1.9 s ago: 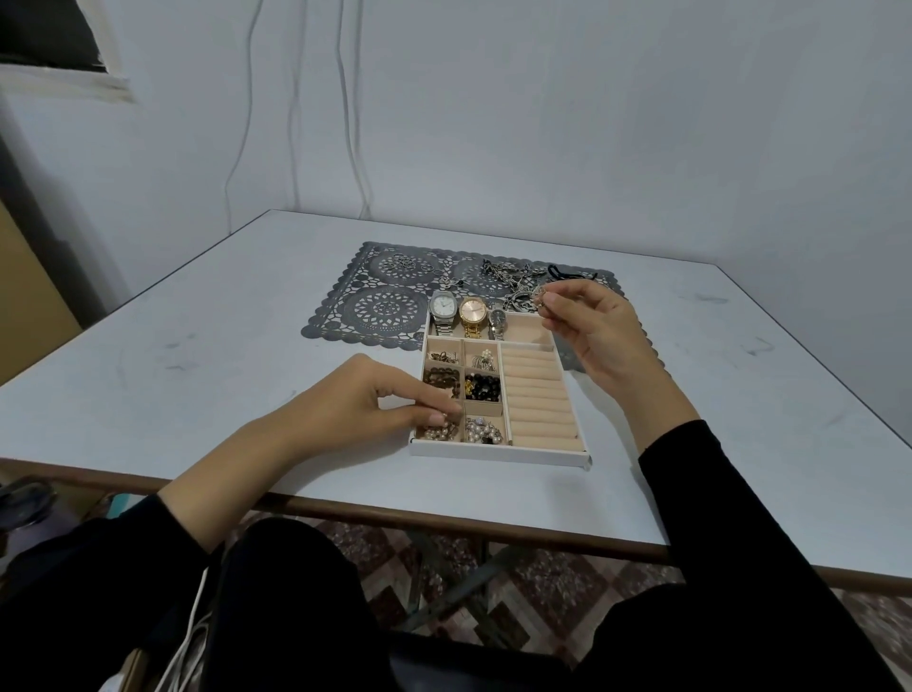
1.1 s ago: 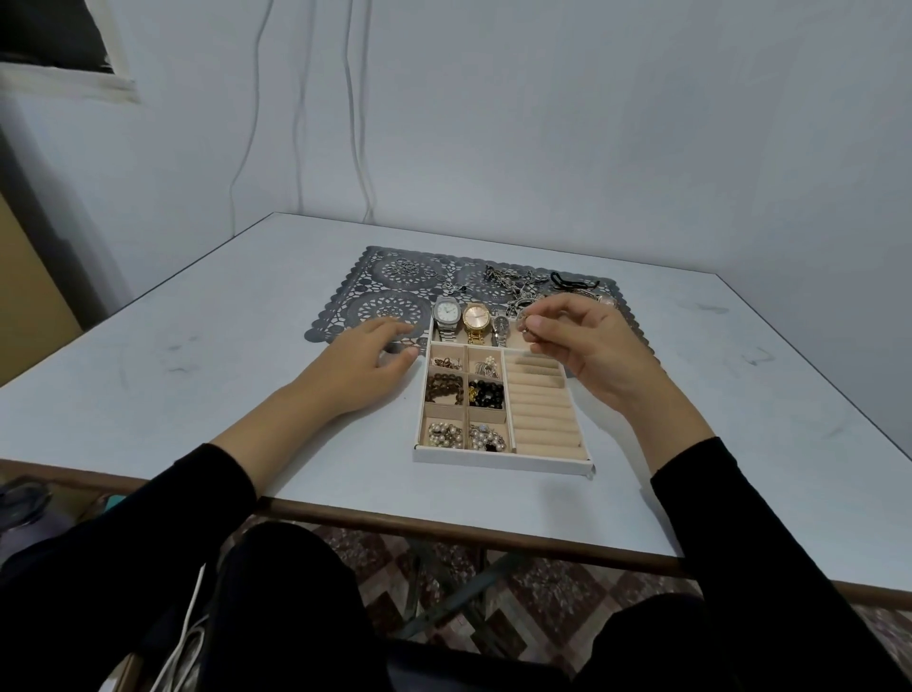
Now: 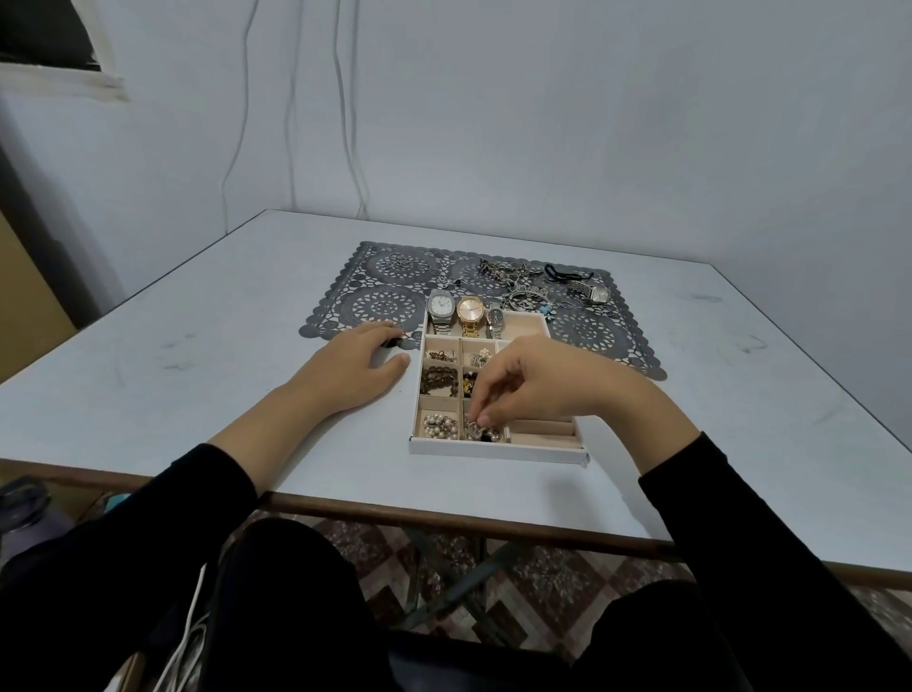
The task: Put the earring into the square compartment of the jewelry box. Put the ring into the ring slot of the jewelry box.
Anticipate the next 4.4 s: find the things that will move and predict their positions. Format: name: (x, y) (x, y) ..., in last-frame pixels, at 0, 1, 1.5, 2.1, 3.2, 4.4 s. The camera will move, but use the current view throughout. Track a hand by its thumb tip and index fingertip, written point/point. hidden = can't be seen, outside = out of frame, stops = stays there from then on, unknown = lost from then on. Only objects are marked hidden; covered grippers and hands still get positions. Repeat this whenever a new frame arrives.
left hand: (407, 353)/(402, 328) (409, 320)/(406, 307) (424, 294)/(423, 272) (445, 279)/(449, 264) (433, 262)/(438, 257) (430, 263)/(435, 262)
right hand: (479, 420)/(467, 414) (556, 308)/(547, 301) (545, 295)/(546, 285) (535, 274)/(531, 272) stops

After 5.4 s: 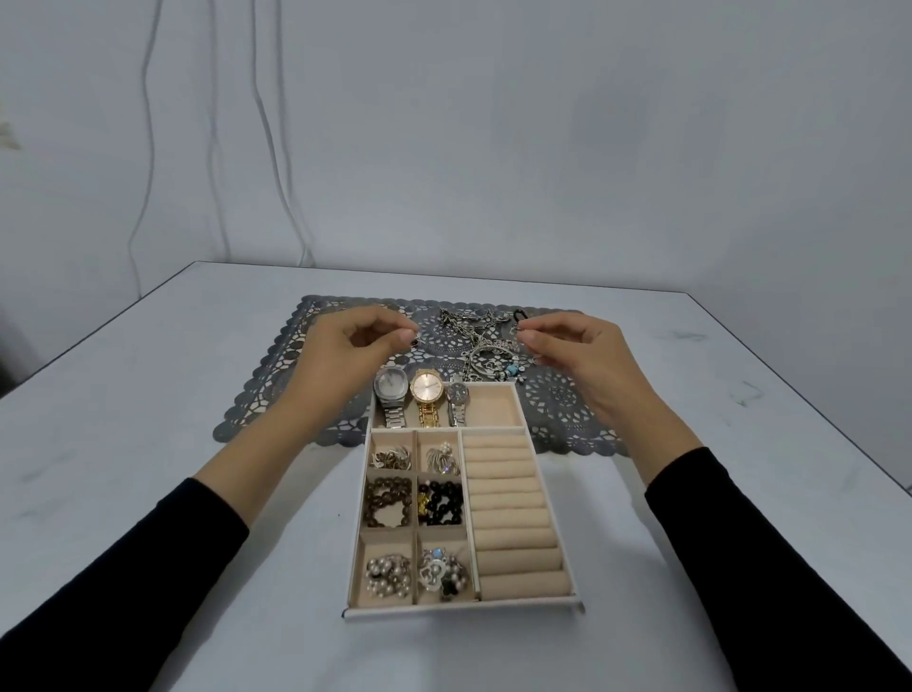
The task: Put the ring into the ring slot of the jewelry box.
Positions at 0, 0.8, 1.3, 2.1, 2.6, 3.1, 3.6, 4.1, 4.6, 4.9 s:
thin metal ring: (517, 337) (517, 439) (513, 445) stops
thin metal ring: (416, 338) (457, 381) (457, 384) (460, 388) (460, 389) (469, 416) (484, 436) (489, 447) stops
left hand: (411, 336)/(415, 326) (452, 386)/(457, 371) (454, 387)/(460, 373) (454, 390)/(458, 376) (454, 391)/(459, 378) (469, 412)/(475, 397) (481, 432)/(486, 421) (491, 445)/(498, 435) (481, 441)/(492, 434) (476, 441)/(492, 442)
right hand: (522, 340)/(521, 326) (523, 437)/(516, 427) (518, 439)/(510, 432) (516, 442)/(505, 442) (515, 442)/(505, 446) (553, 390)/(546, 372) (551, 423)/(548, 393) stops

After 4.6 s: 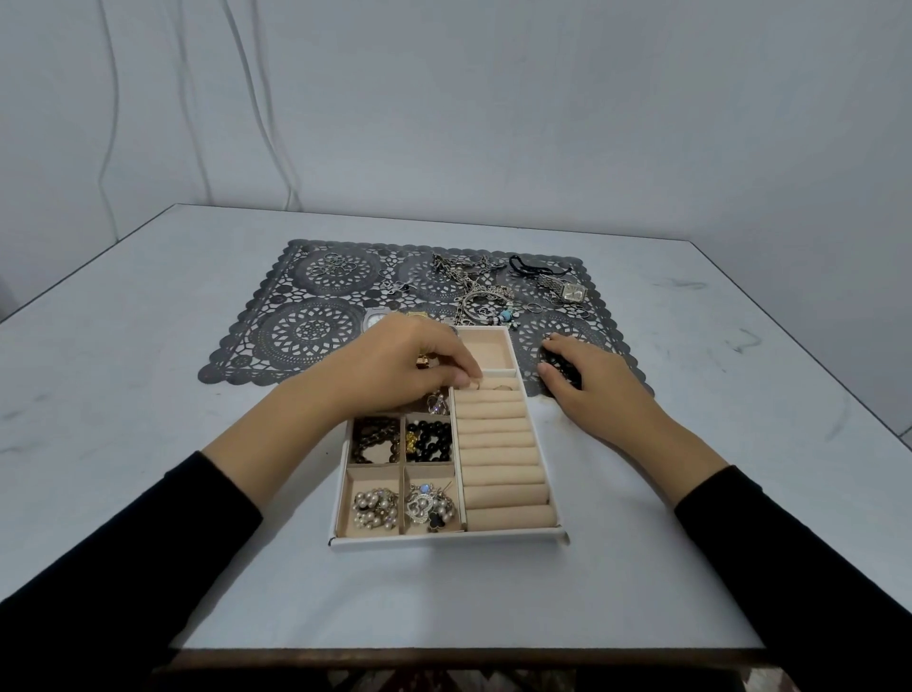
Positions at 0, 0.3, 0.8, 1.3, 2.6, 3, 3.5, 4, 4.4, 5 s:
thin metal ring: hidden hidden hidden hidden (524, 302) (525, 303) (526, 302) (539, 287) (537, 281) (511, 367)
thin metal ring: hidden hidden hidden hidden hidden (389, 271) (388, 271) (378, 268) (364, 259) (422, 308)
left hand: (470, 380)/(482, 373) (465, 380)/(481, 381) (468, 382)/(482, 381) (428, 316)/(439, 307) (379, 276)/(381, 256) (383, 269)/(390, 265) (386, 272)/(387, 266) (375, 272)/(379, 266) (366, 257)/(363, 249) (418, 310)/(417, 296)
right hand: (542, 364)/(541, 339) (542, 364)/(541, 340) (542, 363)/(541, 340) (549, 349)/(549, 330) (531, 300)/(525, 292) (530, 303)/(528, 299) (530, 304)/(532, 295) (542, 294)/(541, 284) (540, 283)/(538, 272) (524, 362)/(517, 354)

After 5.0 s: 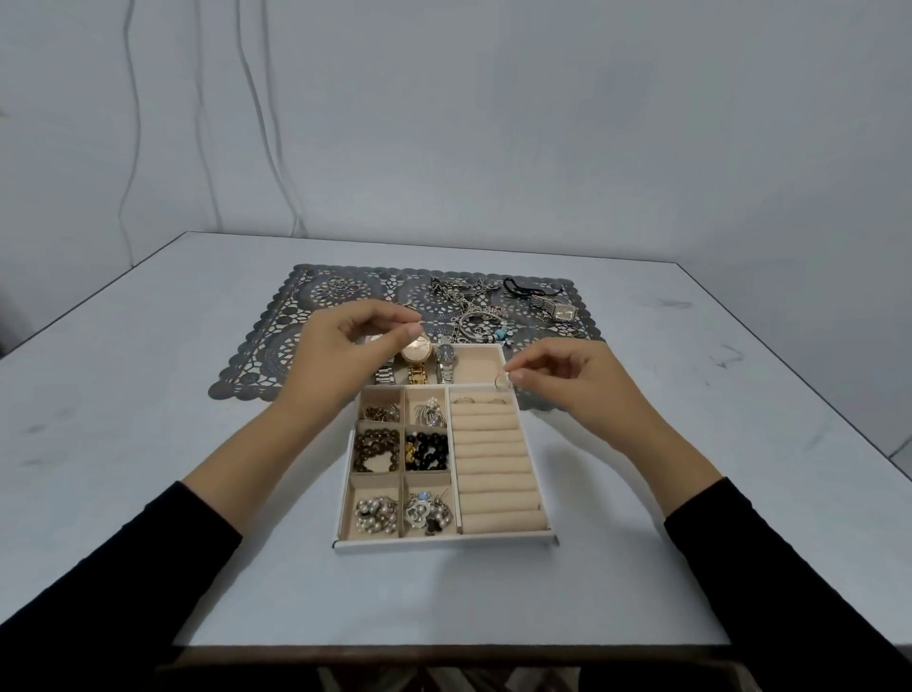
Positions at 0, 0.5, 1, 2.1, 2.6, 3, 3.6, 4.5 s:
thin metal ring: (503, 381) (498, 409) stops
thin metal ring: (420, 327) (435, 335) (438, 338) (443, 346) (461, 375) (470, 407) stops
left hand: (417, 329)/(416, 316) (426, 341)/(427, 325) (430, 342)/(430, 328) (435, 346)/(434, 334) (456, 373)/(459, 361) (474, 401)/(474, 391) (473, 406)/(477, 399) (470, 406)/(477, 399)
right hand: (516, 377)/(509, 370) (506, 403)/(500, 399) (506, 411)/(499, 402) (501, 410)/(495, 408) (549, 376)/(545, 354) (546, 387)/(537, 363) stops

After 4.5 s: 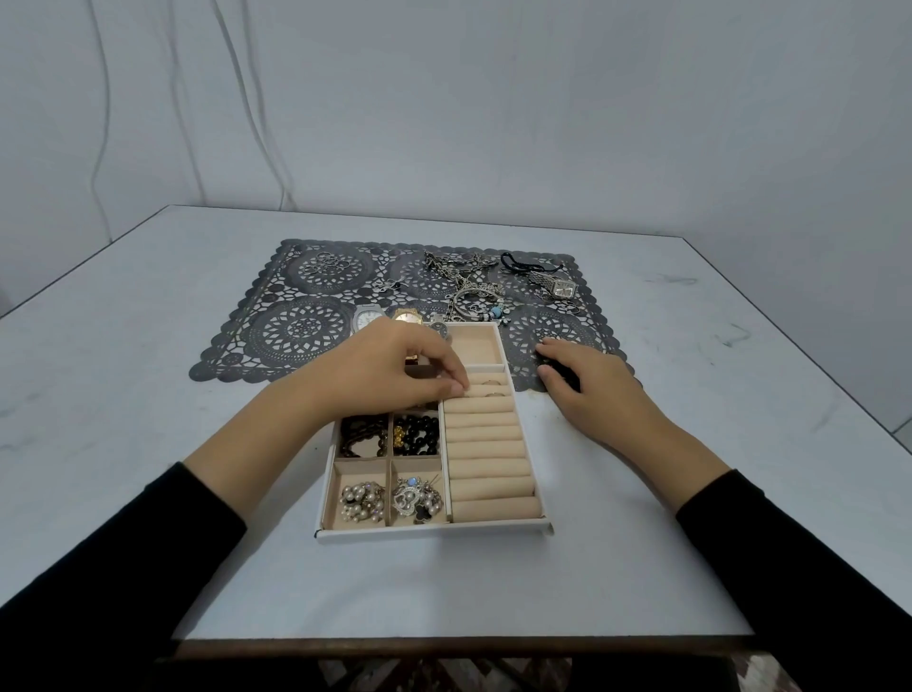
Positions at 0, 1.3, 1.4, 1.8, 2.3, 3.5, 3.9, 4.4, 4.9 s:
left hand: (463, 388)/(471, 380) (340, 294)/(348, 283) (343, 302)/(344, 283) (348, 287)/(332, 257) (361, 276)/(356, 250) (383, 271)/(391, 260) (375, 274)/(378, 270) stops
right hand: (543, 366)/(536, 342) (530, 315)/(526, 297) (522, 308)/(517, 293) (501, 279)/(495, 278) (455, 260)/(450, 260) (417, 275)/(412, 272) (415, 278)/(417, 275) stops

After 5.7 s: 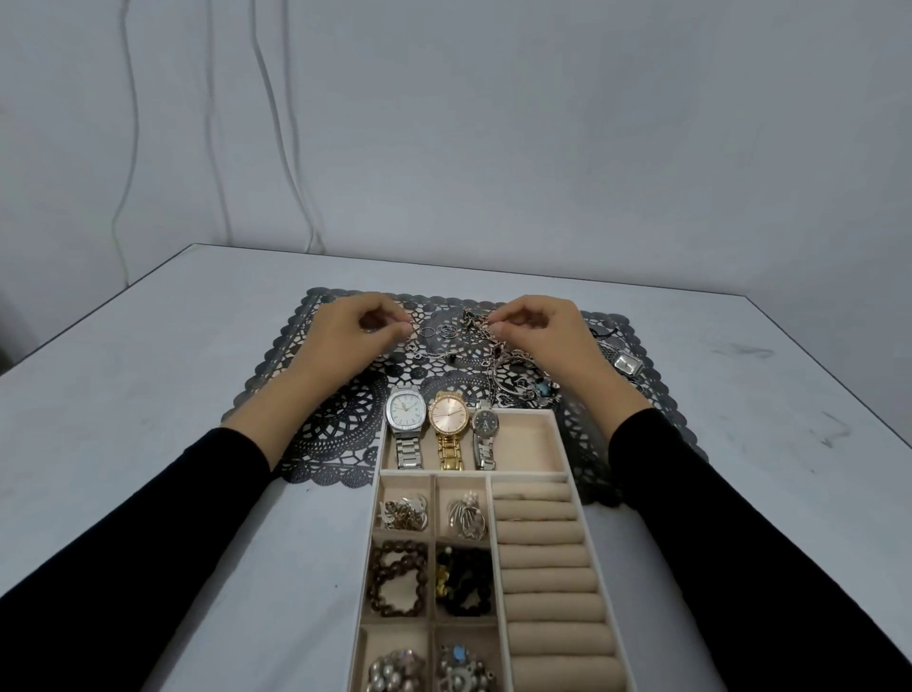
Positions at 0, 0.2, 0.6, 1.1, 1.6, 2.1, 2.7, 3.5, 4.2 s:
thin metal ring: (486, 328) (505, 331) (528, 351) (570, 444) (581, 558) (576, 573) (579, 576) (574, 572) (572, 574)
thin metal ring: (413, 328) (408, 323) (427, 349) (472, 428) (485, 453) (490, 460) (490, 461) (493, 469) (519, 519)
left hand: (409, 327)/(408, 322) (407, 324)/(402, 318) (422, 351)/(417, 341) (464, 433)/(458, 418) (478, 459)/(473, 444) (481, 460)/(475, 447) (481, 463)/(475, 450) (486, 473)/(479, 456) (508, 520)/(505, 506)
right hand: (494, 331)/(490, 322) (510, 335)/(509, 321) (535, 358)/(532, 339) (577, 443)/(573, 417) (591, 539)/(582, 524) (581, 551)/(569, 547) (588, 557)/(580, 551) (574, 548)/(571, 551) (643, 525)/(633, 482)

